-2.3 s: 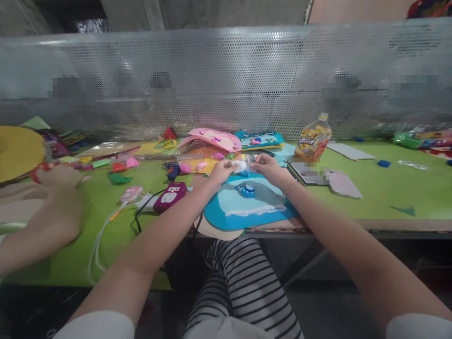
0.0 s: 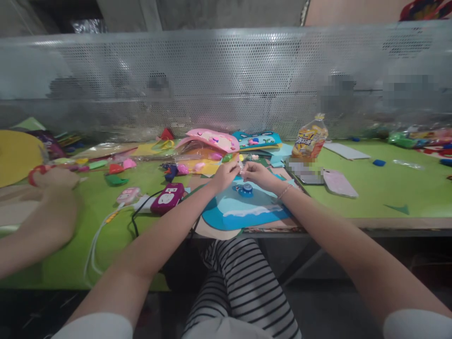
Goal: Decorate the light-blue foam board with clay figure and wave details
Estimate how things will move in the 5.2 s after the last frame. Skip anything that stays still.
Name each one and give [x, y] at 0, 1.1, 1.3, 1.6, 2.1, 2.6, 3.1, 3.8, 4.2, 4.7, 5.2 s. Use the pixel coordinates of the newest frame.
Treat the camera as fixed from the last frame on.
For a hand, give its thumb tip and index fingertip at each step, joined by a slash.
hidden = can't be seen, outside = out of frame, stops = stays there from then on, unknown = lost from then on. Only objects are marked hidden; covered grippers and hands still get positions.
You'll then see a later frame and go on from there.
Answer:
white to pale-blue clay lump: [241, 167] [239, 165] [238, 165] [238, 167] [237, 167] [231, 166] [237, 167] [243, 156] [245, 162] [236, 169] [241, 168]
left hand: [241, 168]/[237, 175] [242, 163]/[238, 163] [243, 165]/[238, 164] [242, 166]/[239, 165] [241, 166]/[237, 166] [235, 164]/[232, 165] [239, 165]/[236, 164] [234, 162]/[233, 159] [237, 169]/[236, 164] [239, 164]/[240, 166] [244, 167]/[243, 169]
right hand: [240, 174]/[245, 175] [245, 167]/[242, 162] [244, 168]/[242, 163] [244, 169]/[244, 165] [244, 170]/[244, 168] [267, 152]/[268, 147] [244, 166]/[250, 173] [251, 159]/[258, 167] [253, 159]/[250, 156] [240, 170]/[233, 168] [240, 171]/[235, 164]

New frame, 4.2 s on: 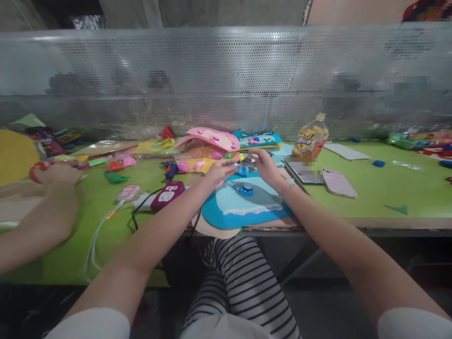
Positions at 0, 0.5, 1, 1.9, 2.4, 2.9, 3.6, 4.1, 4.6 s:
white to pale-blue clay lump: [245, 161] [236, 168] [241, 167] [241, 166] [243, 172] [243, 171] [250, 166] [245, 165] [247, 165]
left hand: [237, 168]/[236, 163] [239, 163]/[240, 165] [244, 166]/[243, 168] [240, 160]/[243, 160] [248, 176]/[244, 177] [244, 166]/[245, 169] [253, 170]/[251, 174] [249, 167]/[246, 170] [248, 165]/[249, 167]
right hand: [253, 158]/[250, 155] [240, 169]/[233, 167] [241, 170]/[235, 163] [243, 168]/[241, 157] [242, 177]/[240, 174] [240, 176]/[235, 163] [246, 161]/[243, 166] [247, 158]/[243, 162] [240, 168]/[238, 167]

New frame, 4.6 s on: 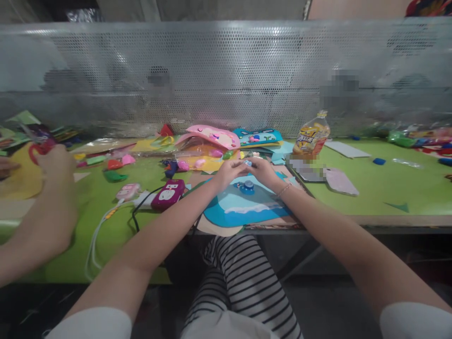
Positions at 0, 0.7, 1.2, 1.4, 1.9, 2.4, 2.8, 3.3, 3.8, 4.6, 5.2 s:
left hand: [249, 163]/[250, 166] [242, 158]/[248, 162] [250, 168]/[252, 169] [246, 161]/[251, 167] [251, 169]/[249, 172] [241, 158]/[246, 163] [244, 159]/[250, 163] [246, 164]/[248, 168] [242, 155]/[252, 168] [241, 153]/[254, 166] [239, 151]/[253, 163]
right hand: [241, 167]/[239, 166] [240, 169]/[236, 157] [248, 157]/[238, 159] [241, 171]/[236, 158] [240, 179]/[234, 161] [251, 155]/[249, 155] [241, 171]/[236, 164] [254, 151]/[249, 152] [240, 166]/[237, 169] [241, 171]/[239, 170] [253, 153]/[246, 160]

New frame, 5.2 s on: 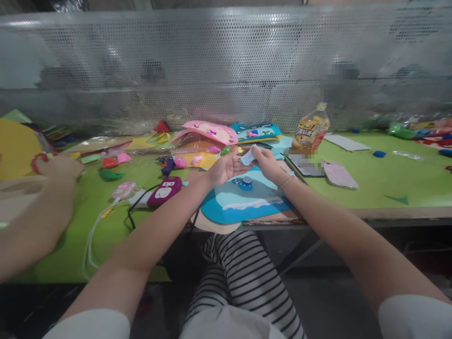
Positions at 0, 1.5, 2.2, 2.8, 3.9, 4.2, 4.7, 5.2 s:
left hand: [236, 147]/[251, 158] [228, 146]/[242, 153] [223, 143]/[245, 154] [242, 159]/[242, 162] [242, 166]/[244, 163] [245, 160]/[244, 166] [242, 158]/[242, 162] [242, 156]/[244, 163]
right hand: [251, 148]/[243, 155] [235, 173]/[225, 155] [237, 177]/[228, 157] [240, 167]/[232, 148] [245, 155]/[242, 148] [239, 166]/[234, 159] [244, 157]/[241, 155] [238, 165]/[233, 155]

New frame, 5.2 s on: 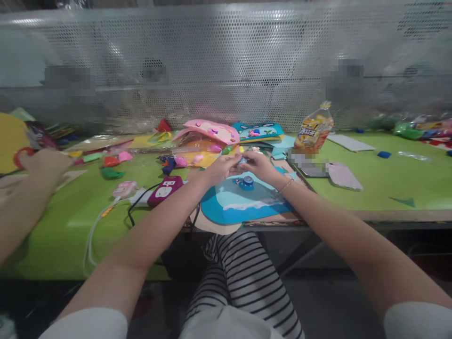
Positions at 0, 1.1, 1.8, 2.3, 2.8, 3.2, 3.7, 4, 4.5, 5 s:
left hand: [244, 155]/[245, 162] [252, 171]/[251, 167] [250, 167]/[252, 158] [241, 154]/[244, 159] [245, 154]/[250, 164] [239, 149]/[246, 162] [252, 167]/[250, 169] [249, 167]/[251, 163] [248, 161]/[244, 168] [237, 153]/[245, 157]
right hand: [239, 164]/[235, 154] [238, 162]/[236, 164] [242, 161]/[240, 162] [247, 152]/[243, 153] [240, 159]/[236, 161] [247, 155]/[243, 140] [241, 158]/[238, 164] [245, 158]/[240, 148] [239, 171]/[235, 164] [242, 167]/[236, 156]

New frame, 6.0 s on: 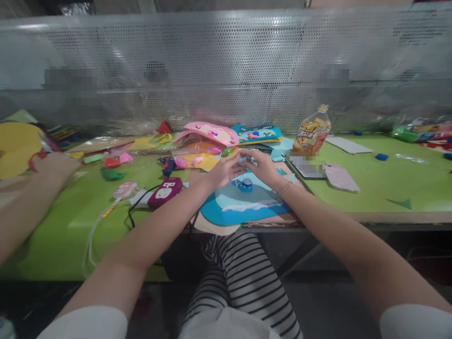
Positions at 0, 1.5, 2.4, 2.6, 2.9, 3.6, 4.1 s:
left hand: [240, 153]/[243, 155] [243, 162]/[238, 158] [247, 166]/[235, 158] [243, 163]/[234, 158] [238, 155]/[235, 156] [244, 163]/[240, 162] [246, 166]/[244, 164]
right hand: [242, 162]/[237, 153] [239, 164]/[237, 160] [240, 161]/[239, 162] [244, 156]/[245, 157] [253, 150]/[255, 152] [238, 173]/[238, 163] [242, 166]/[239, 161]

